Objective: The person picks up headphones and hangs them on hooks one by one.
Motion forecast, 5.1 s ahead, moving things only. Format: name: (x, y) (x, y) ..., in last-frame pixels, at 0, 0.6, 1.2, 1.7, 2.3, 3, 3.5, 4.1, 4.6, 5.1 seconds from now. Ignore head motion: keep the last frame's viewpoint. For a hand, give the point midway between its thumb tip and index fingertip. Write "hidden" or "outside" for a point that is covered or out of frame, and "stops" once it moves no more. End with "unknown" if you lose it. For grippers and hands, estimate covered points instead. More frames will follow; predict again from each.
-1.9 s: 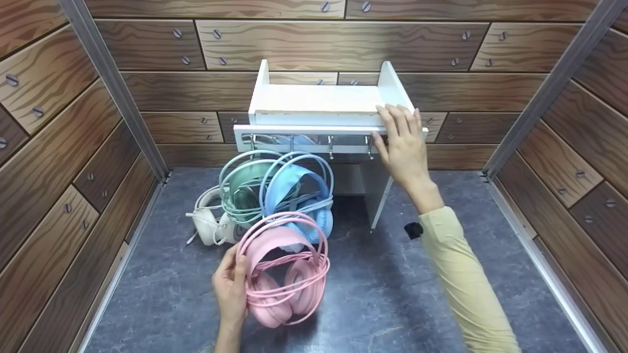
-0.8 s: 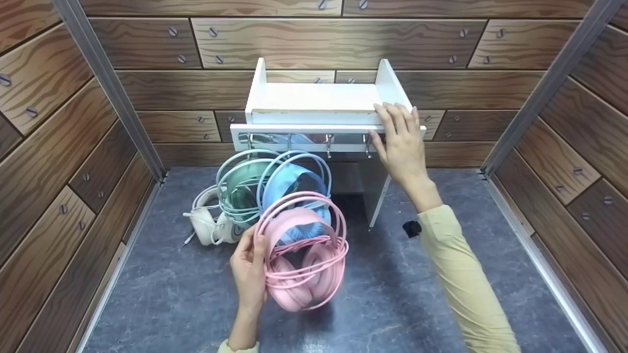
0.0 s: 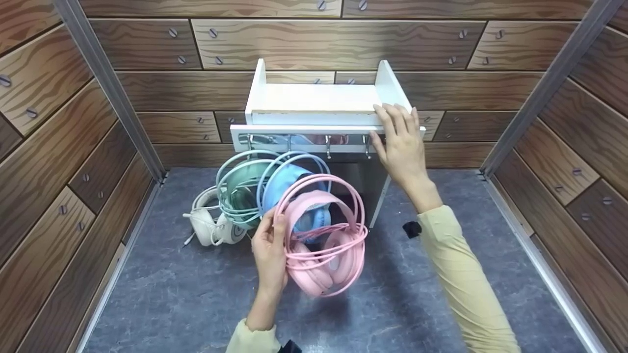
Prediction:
pink headphones: (321, 236) (330, 222) (335, 213) stops
left hand: (294, 214) (305, 198) (314, 188) (326, 189) (331, 192) (302, 195) (268, 209) (221, 216) (206, 220) (206, 224)

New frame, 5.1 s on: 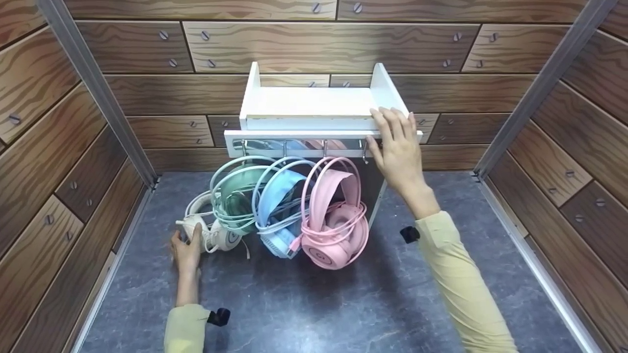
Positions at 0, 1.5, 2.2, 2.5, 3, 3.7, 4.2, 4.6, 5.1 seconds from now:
white headphones: (210, 225) (211, 229) (213, 239) (215, 244) (219, 251) (222, 265) (225, 271) (225, 280) (226, 282)
left hand: (199, 231) (203, 232) (204, 243) (204, 246) (205, 255) (208, 269) (209, 280) (210, 292) (199, 296)

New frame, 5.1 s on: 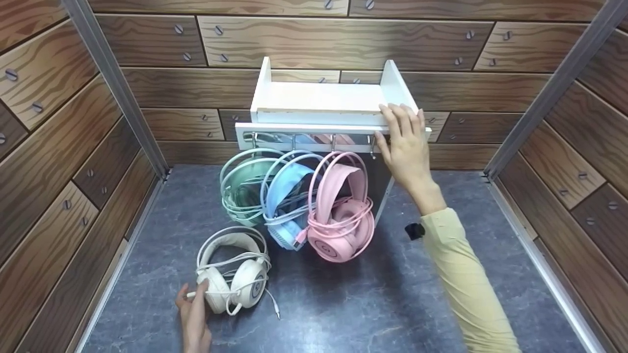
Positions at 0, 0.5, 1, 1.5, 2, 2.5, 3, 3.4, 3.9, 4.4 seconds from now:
white headphones: (233, 272) (232, 271) (233, 272) (231, 276) (230, 280) (230, 281) (230, 283) (233, 281) (237, 279) (252, 275)
left hand: (206, 284) (196, 273) (214, 273) (211, 268) (209, 269) (208, 274) (206, 277) (207, 275) (206, 269) (223, 265)

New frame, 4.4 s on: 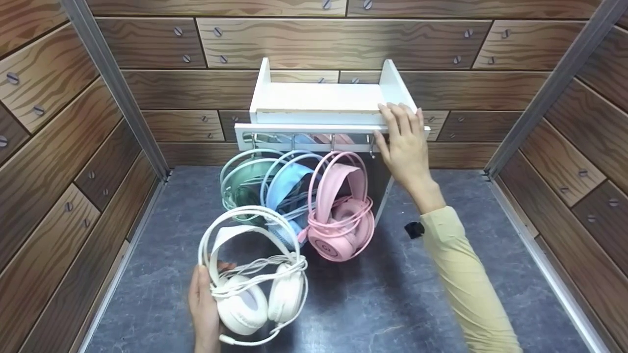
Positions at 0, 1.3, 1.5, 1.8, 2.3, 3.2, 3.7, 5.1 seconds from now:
white headphones: (253, 275) (339, 257) (353, 250) (366, 238) (385, 221) (401, 210) (404, 208) (407, 209)
left hand: (224, 265) (302, 230) (315, 222) (328, 212) (347, 197) (371, 187) (384, 188) (400, 204)

